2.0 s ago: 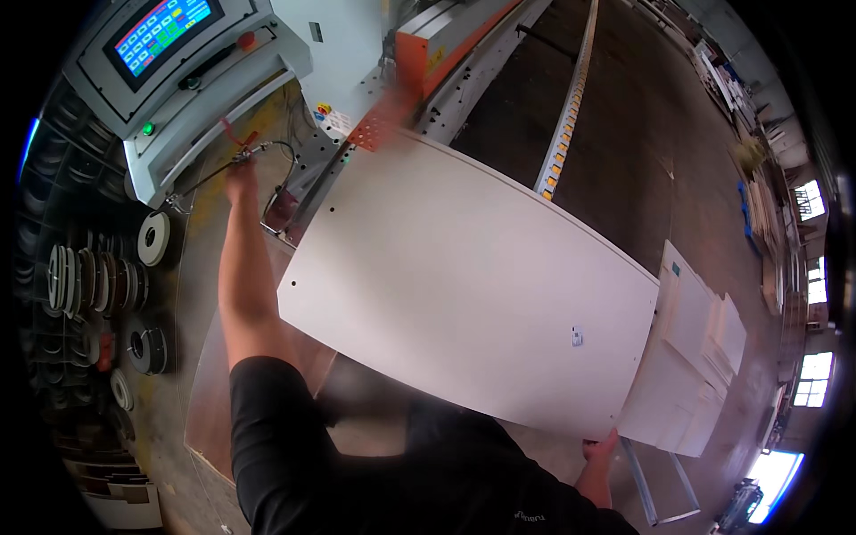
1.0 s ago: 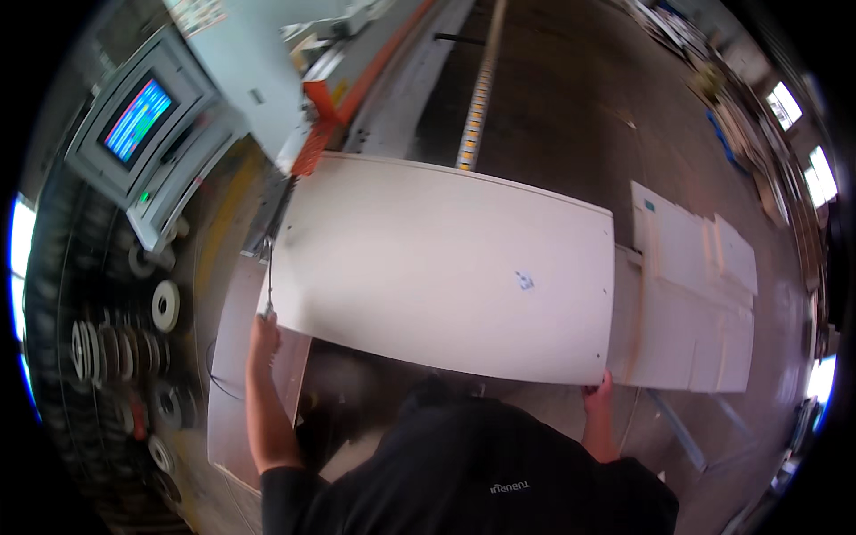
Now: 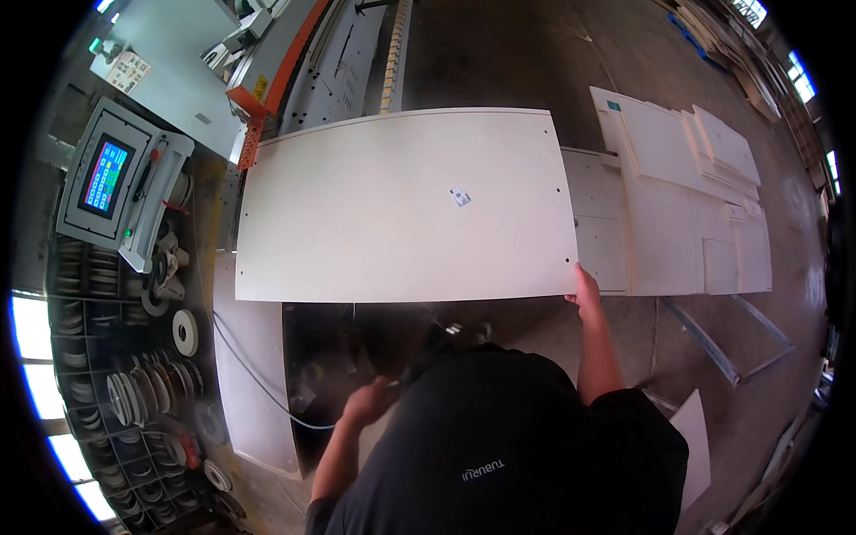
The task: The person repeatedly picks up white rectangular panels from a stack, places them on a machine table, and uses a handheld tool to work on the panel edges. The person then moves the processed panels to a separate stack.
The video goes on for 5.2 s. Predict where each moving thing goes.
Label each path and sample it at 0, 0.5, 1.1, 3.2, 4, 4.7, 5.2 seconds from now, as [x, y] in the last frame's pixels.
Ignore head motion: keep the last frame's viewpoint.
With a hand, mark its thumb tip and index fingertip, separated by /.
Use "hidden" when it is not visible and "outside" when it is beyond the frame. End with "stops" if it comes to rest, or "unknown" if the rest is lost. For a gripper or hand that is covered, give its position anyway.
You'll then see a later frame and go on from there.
large white panel with drilled holes: [404, 207] [401, 214] [400, 213] outside stops
air blow gun with hose: [399, 379] [275, 391] [404, 351] [439, 302] [520, 303] [361, 289] [174, 234]
left hand: [392, 392]/[386, 387] [282, 387]/[290, 395] [408, 360]/[409, 358] [437, 313]/[421, 310] [518, 313]/[499, 307] [368, 306]/[356, 295] [187, 226]/[185, 227]
right hand: [579, 264]/[570, 270] [575, 254]/[568, 270] [579, 264]/[568, 286] [541, 379]/[539, 380] [560, 353]/[555, 354] [551, 226]/[540, 234] [518, 264]/[520, 272]

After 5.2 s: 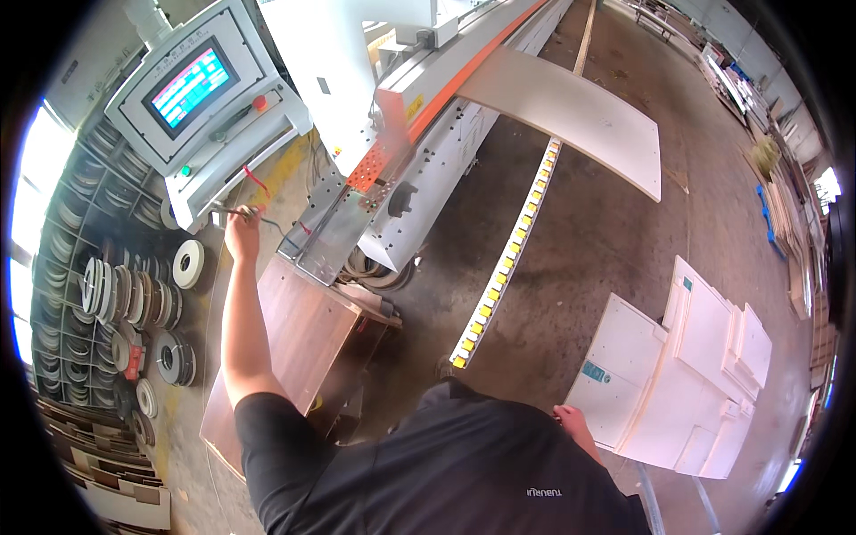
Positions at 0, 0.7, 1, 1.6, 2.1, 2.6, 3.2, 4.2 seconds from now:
large white grooved panel: [702, 331] [702, 331] [702, 331] [702, 331] [702, 331] [702, 337] [691, 351] [677, 366]
narrow white panel strip: hidden hidden hidden hidden [674, 326] [673, 332] [655, 348] [636, 371]
left hand: [260, 213]/[257, 211] [366, 205]/[362, 200] [547, 290]/[548, 285] [589, 319]/[586, 317] [681, 293]/[688, 284] [686, 293]/[693, 280] [672, 305]/[680, 289] [660, 321]/[658, 315]
right hand: [557, 407]/[555, 412] [558, 432]/[553, 436] [582, 414]/[574, 418] [619, 404]/[610, 406] [667, 371]/[662, 376] [672, 369]/[666, 370] [654, 391]/[645, 393] [636, 406]/[628, 404]

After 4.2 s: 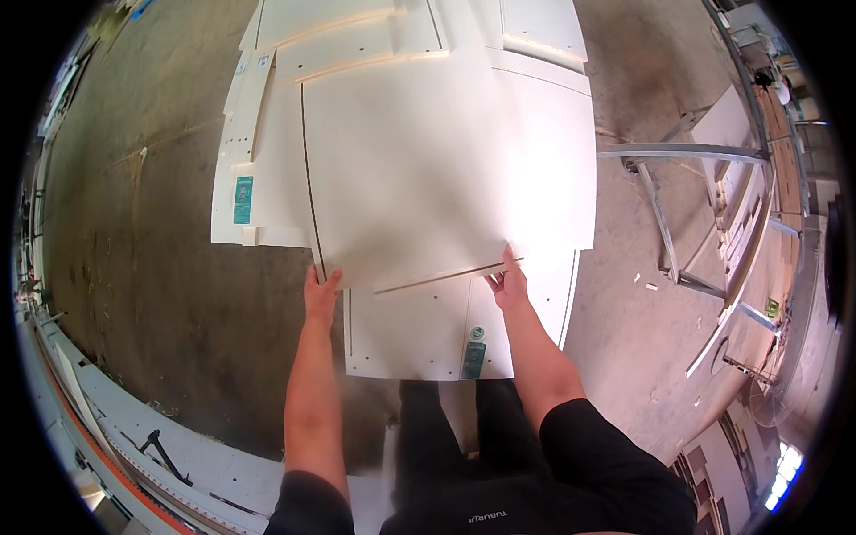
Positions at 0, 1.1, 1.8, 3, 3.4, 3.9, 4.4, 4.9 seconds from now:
large white grooved panel: [408, 171] [469, 294] [491, 319] [452, 388] stops
narrow white panel strip: [448, 280] [605, 368] [667, 453] outside outside outside outside outside
left hand: [340, 270]/[328, 263] [429, 399]/[416, 393] [454, 420]/[435, 415] outside outside outside outside outside
right hand: [509, 250]/[502, 250] [638, 339]/[635, 340] [692, 353]/[695, 341] outside outside outside [455, 509]/[443, 496] [457, 490]/[452, 478]

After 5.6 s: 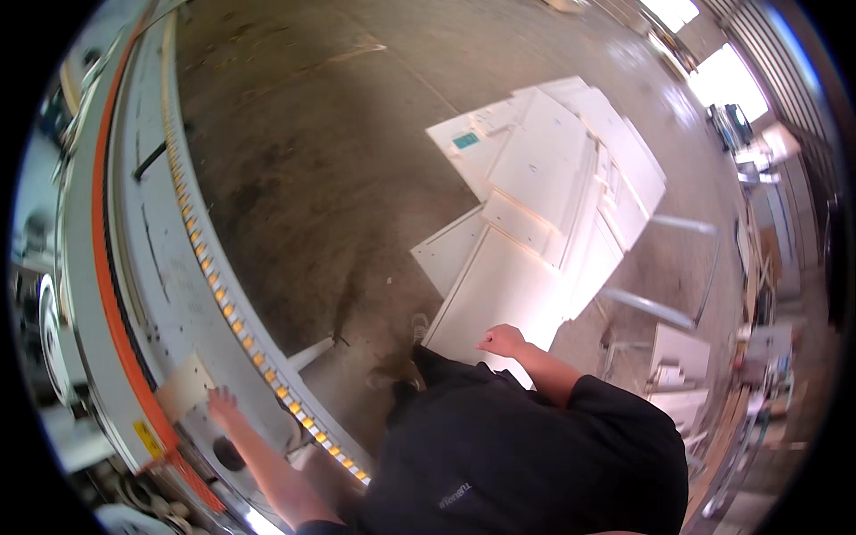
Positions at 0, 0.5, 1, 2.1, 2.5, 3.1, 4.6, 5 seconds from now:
narrow white panel strip: [185, 388] [115, 209] [115, 209] [115, 209] [115, 209] [115, 209] [115, 209] hidden
small square white panel: [535, 171] [535, 171] [532, 169] [526, 240] [464, 324] [307, 455] [219, 445] [241, 148]
left hand: [209, 388]/[212, 387] [265, 377]/[239, 378] [258, 388]/[232, 389] [377, 327]/[362, 300] [388, 347]/[380, 330] [305, 466]/[322, 465] [247, 485]/[251, 468] [295, 416]/[281, 424]
right hand: [480, 345]/[488, 345] [485, 260]/[484, 267] [521, 206]/[515, 211] [546, 271]/[543, 277] [532, 303]/[537, 314] [363, 308]/[357, 330] [468, 349]/[474, 347] [492, 302]/[495, 306]

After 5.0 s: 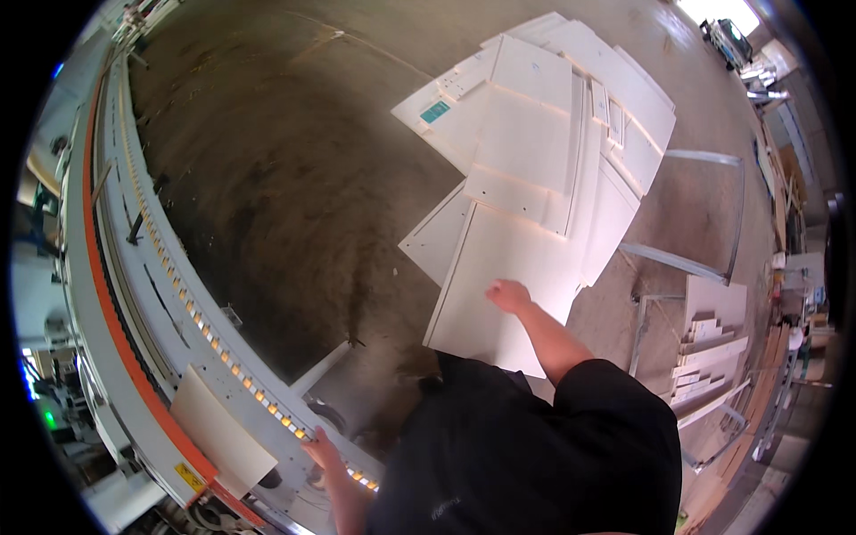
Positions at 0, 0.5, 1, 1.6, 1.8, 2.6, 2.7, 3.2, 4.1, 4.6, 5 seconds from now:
small square white panel: [535, 74] [535, 74] [535, 74] [535, 74] [548, 154] [579, 191] [589, 192] [547, 232] [284, 438] [305, 504] [293, 498]
white rectangular panel with label: [524, 140] [521, 145] [521, 142] [517, 199] [495, 255] stops
left hand: [310, 431]/[302, 438] [317, 445]/[299, 456] [305, 449]/[289, 457] [309, 441]/[287, 452] [302, 444]/[285, 455] [314, 440]/[300, 450] [316, 438]/[301, 447] [354, 395]/[345, 384] [339, 495]/[324, 475] [356, 515]/[351, 506] [336, 519]/[333, 510]
right hand: [489, 291]/[494, 292] [539, 203]/[555, 203] [541, 198]/[562, 194] [533, 270]/[550, 274] [558, 229]/[573, 243] [604, 266]/[605, 268] [619, 260]/[619, 262] [598, 214]/[607, 205] [387, 457]/[368, 450] [385, 433]/[369, 426] [417, 407]/[406, 394]

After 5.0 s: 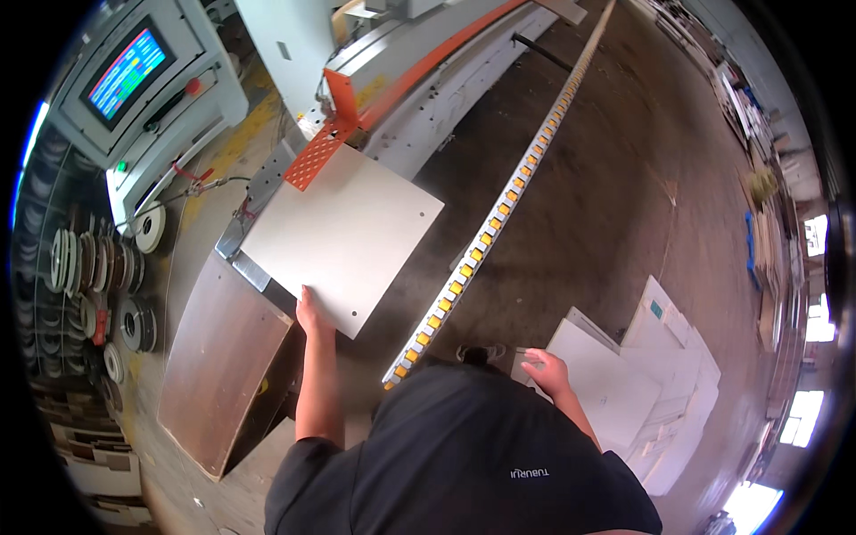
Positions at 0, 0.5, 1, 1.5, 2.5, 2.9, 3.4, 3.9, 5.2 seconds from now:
small square white panel: [344, 234] [372, 187] [536, 62] stops
white rectangular panel with label: [599, 395] [599, 395] [599, 395] [609, 396] [614, 388] [580, 368] [474, 332] [419, 288] [513, 210]
left hand: [304, 286]/[313, 280] [330, 226]/[339, 225] [425, 253]/[415, 245] [473, 378]/[467, 378] [523, 320]/[510, 330] [428, 279]/[417, 294] [316, 284]/[301, 271] [360, 317]/[329, 310] [474, 349]/[474, 345]
right hand: [524, 366]/[529, 353] [522, 422]/[524, 420] [521, 414]/[516, 416] [552, 412]/[539, 404] [595, 429]/[590, 427] [601, 444]/[599, 435] [549, 406]/[543, 400] [491, 401]/[494, 405] [538, 388]/[529, 388]

